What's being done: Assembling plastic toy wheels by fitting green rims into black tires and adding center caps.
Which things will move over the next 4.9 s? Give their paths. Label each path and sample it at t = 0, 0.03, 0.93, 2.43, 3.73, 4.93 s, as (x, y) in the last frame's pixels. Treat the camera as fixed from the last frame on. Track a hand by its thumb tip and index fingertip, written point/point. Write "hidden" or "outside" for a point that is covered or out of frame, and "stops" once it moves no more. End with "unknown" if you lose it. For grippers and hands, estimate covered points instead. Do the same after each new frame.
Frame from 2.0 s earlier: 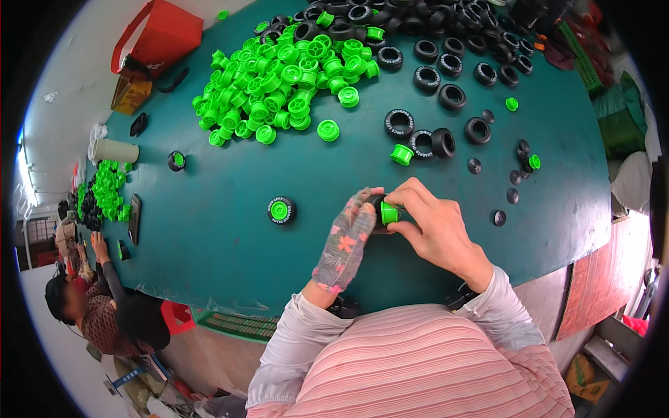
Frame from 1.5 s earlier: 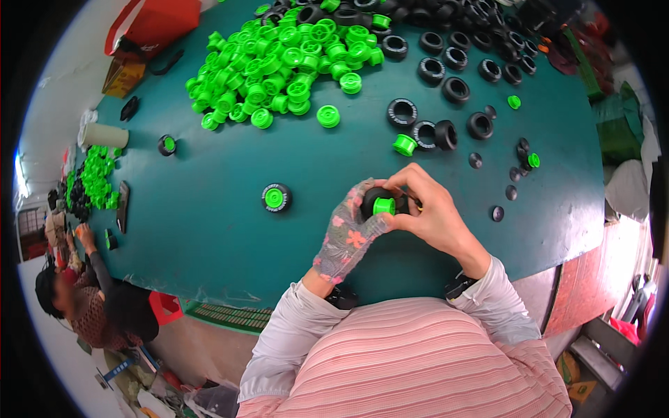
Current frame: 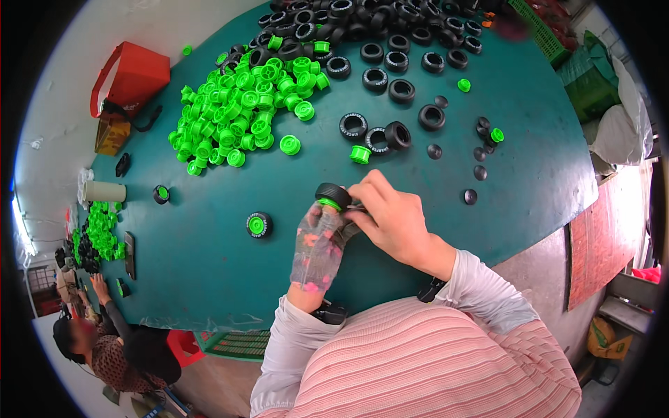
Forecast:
black toy tire with white lettering: (332, 194) (331, 196) (343, 205) (341, 200) (343, 195) (342, 190)
green plastic rim: (329, 204) (327, 204) (343, 209) (344, 207) (346, 200) (342, 194)
yellow-handled metal pry tool: (356, 207) (355, 209) (375, 199) (372, 192) (372, 190) (378, 189)
left hand: (332, 204)/(335, 188) (330, 204)/(335, 188) (352, 209)/(346, 194) (340, 197)/(339, 186) (343, 196)/(336, 184) (349, 193)/(339, 177)
right hand: (352, 213)/(356, 195) (352, 214)/(355, 197) (351, 204)/(356, 194) (349, 201)/(355, 194) (352, 192)/(356, 183) (350, 190)/(356, 184)

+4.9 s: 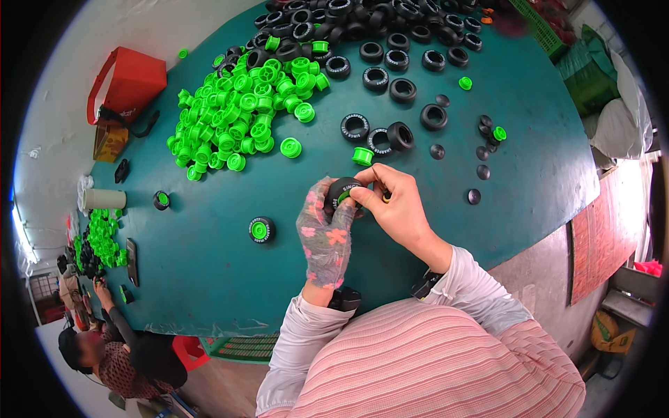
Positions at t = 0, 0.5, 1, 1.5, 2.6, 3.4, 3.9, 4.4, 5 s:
black toy tire with white lettering: (344, 193) (344, 193) (340, 199) (348, 196) (354, 198) (354, 200) (357, 196) (356, 201) (357, 203)
green plastic rim: (345, 198) (345, 197) (345, 203) (350, 198) (354, 199) (354, 203) (358, 198) (356, 206) (356, 206)
left hand: (352, 197)/(341, 180) (347, 197)/(339, 179) (331, 193)/(331, 182) (342, 194)/(337, 179) (347, 200)/(345, 188) (338, 193)/(341, 184) (371, 212)/(346, 173) (360, 204)/(347, 179) (339, 197)/(341, 187)
right hand: (353, 193)/(358, 187) (351, 194)/(359, 186) (347, 193)/(354, 193) (354, 194)/(359, 184) (362, 187)/(363, 188) (361, 203)/(365, 194) (364, 191)/(366, 195) (361, 203)/(365, 194) (366, 208)/(366, 196)

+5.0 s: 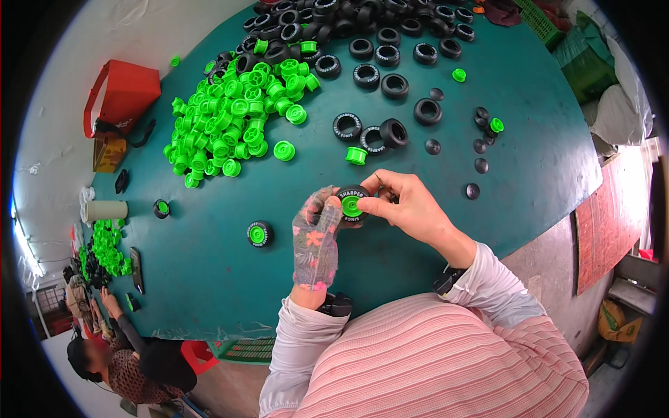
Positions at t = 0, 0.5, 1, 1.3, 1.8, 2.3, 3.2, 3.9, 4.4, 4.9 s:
black toy tire with white lettering: (352, 203) (328, 197) (328, 198) (334, 199) (339, 199) (342, 197) (339, 196) (342, 192) (346, 189) (350, 184)
green plastic rim: (352, 206) (327, 199) (332, 203) (337, 202) (341, 201) (344, 199) hidden (345, 192) (348, 191) (353, 186)
yellow-handled metal pry tool: (387, 193) (364, 188) (350, 198) hidden hidden hidden (337, 198) (394, 202) hidden hidden
green plastic rim: (355, 156) (355, 156) (355, 156) (355, 156) (355, 156) (355, 156) (355, 156) (355, 156) (355, 156) (369, 160)
left hand: (334, 198)/(337, 188) (327, 204)/(318, 176) (338, 201)/(323, 176) (345, 201)/(333, 177) (346, 200)/(338, 180) (351, 200)/(339, 178) (358, 198)/(346, 173) (356, 194)/(350, 172) (358, 191)/(349, 171) (360, 192)/(342, 164)
right hand: (362, 208)/(362, 195) (363, 190)/(367, 189) (352, 203)/(360, 202) (355, 200)/(365, 198) (362, 204)/(365, 197) (358, 197)/(368, 193) (352, 208)/(339, 181) (367, 199)/(355, 177) (369, 200)/(361, 173) (369, 194)/(364, 170)

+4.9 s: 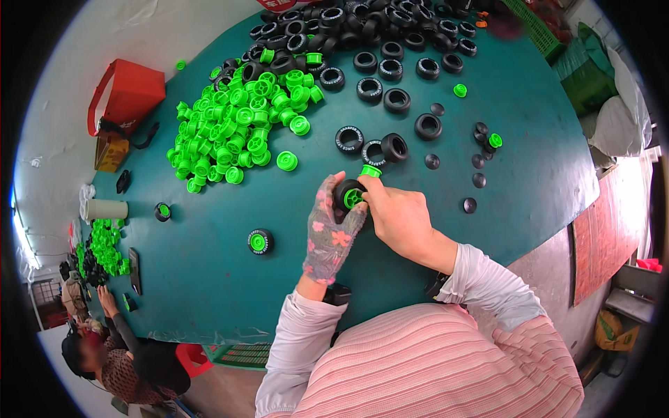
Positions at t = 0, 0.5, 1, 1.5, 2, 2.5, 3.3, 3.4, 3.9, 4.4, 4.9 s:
black toy tire with white lettering: (350, 195) (346, 204) (342, 197) (327, 200) (333, 208) (333, 210) (336, 204) (330, 201) stops
green plastic rim: (353, 198) (348, 205) (344, 198) (327, 201) (333, 212) (335, 212) (339, 206) (331, 203) stops
green plastic rim: (370, 172) (395, 184) (427, 199) (382, 201) (377, 187) stops
black toy tire with white lettering: (394, 147) (394, 147) (394, 147) (393, 147) (406, 122) stops
left hand: (360, 203)/(343, 175) (356, 208)/(349, 188) (347, 199)/(340, 182) (330, 201)/(323, 186) (337, 210)/(328, 191) (341, 210)/(330, 191) (344, 206)/(336, 187) (338, 202)/(330, 184) (340, 205)/(329, 187) (348, 210)/(342, 190) (339, 205)/(332, 185)
right hand: (368, 206)/(364, 182) (367, 217)/(360, 186) (376, 224)/(369, 188) (376, 210)/(382, 188) (360, 209)/(362, 202) (351, 211)/(360, 209) (357, 210)/(359, 198) (358, 206)/(361, 193) (349, 204)/(351, 193) (356, 214)/(345, 192) (358, 210)/(359, 187)

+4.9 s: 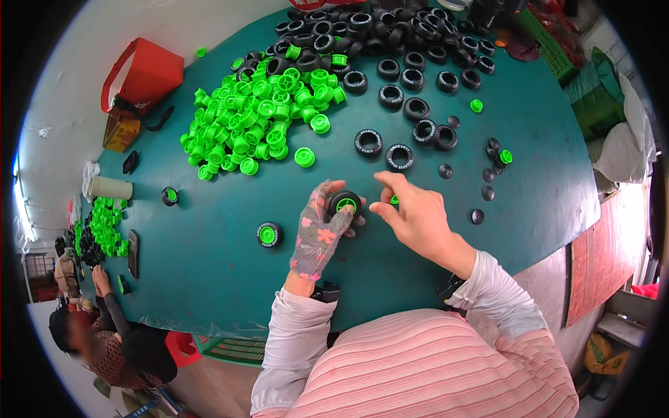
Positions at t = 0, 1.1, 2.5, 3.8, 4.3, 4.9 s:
black toy tire with white lettering: (344, 206) (349, 220) (355, 222) (358, 221) (358, 211) (352, 214)
green plastic rim: (346, 207) (347, 211) (355, 223) (358, 222) (359, 212) (352, 214)
yellow-handled metal pry tool: hidden (394, 227) (398, 217) (404, 243) (403, 236) (401, 236)
left hand: (353, 205)/(346, 186) (345, 225)/(337, 195) (345, 226)/(348, 206) (342, 219)/(343, 203) (365, 234)/(326, 189) (364, 239)/(333, 196)
right hand: (372, 212)/(374, 190) (364, 227)/(365, 201) (368, 218)/(369, 214) (365, 218)/(365, 215) (370, 219)/(365, 207) (367, 222)/(362, 205)

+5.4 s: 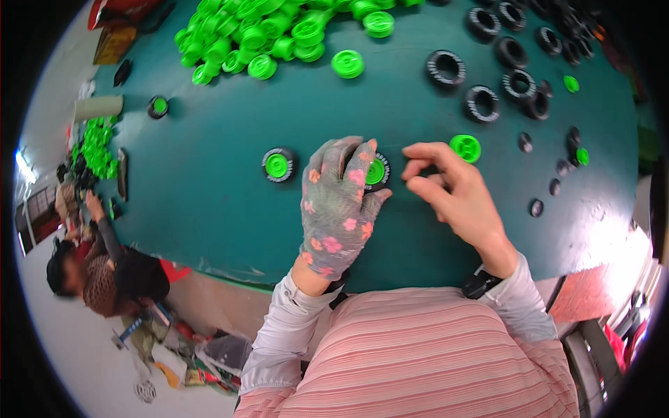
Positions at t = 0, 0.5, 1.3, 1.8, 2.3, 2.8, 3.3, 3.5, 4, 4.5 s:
black toy tire with white lettering: (374, 171) (372, 173) (330, 180) (301, 186) stops
green plastic rim: (373, 171) (371, 173) (330, 182) (302, 188) stops
yellow-handled metal pry tool: (443, 183) (441, 173) (478, 168) (500, 165) (474, 165) (451, 166) (453, 181) (451, 181) (454, 183) hidden
green plastic rim: (464, 148) (464, 148) (464, 148) (463, 144) (371, 146) (411, 87) (388, 75) stops
green plastic rim: (347, 65) (347, 65) (365, 82) (511, 105) hidden hidden hidden hidden hidden (427, 159)
black toy tire with white lettering: (445, 69) (445, 69) (445, 69) (445, 69) (445, 69) (445, 69) (445, 69) (444, 73) (370, 153) (405, 159)
left hand: (383, 195)/(381, 139) (374, 193)/(367, 145) (363, 98)/(368, 63) (440, 144)/(455, 119) (377, 142)/(376, 131) (410, 69)/(383, 89) (416, 74)/(404, 30) (434, 86)/(452, 45) (348, 150)/(359, 123) (392, 158)/(401, 133)
right hand: (412, 182)/(407, 157) (413, 175)/(408, 165) (401, 145)/(403, 131) (522, 100)/(508, 87) (433, 142)/(448, 126) (423, 161)/(429, 148) (416, 182)/(426, 163) (418, 185)/(424, 165) (420, 186)/(424, 160) (415, 180)/(422, 140)

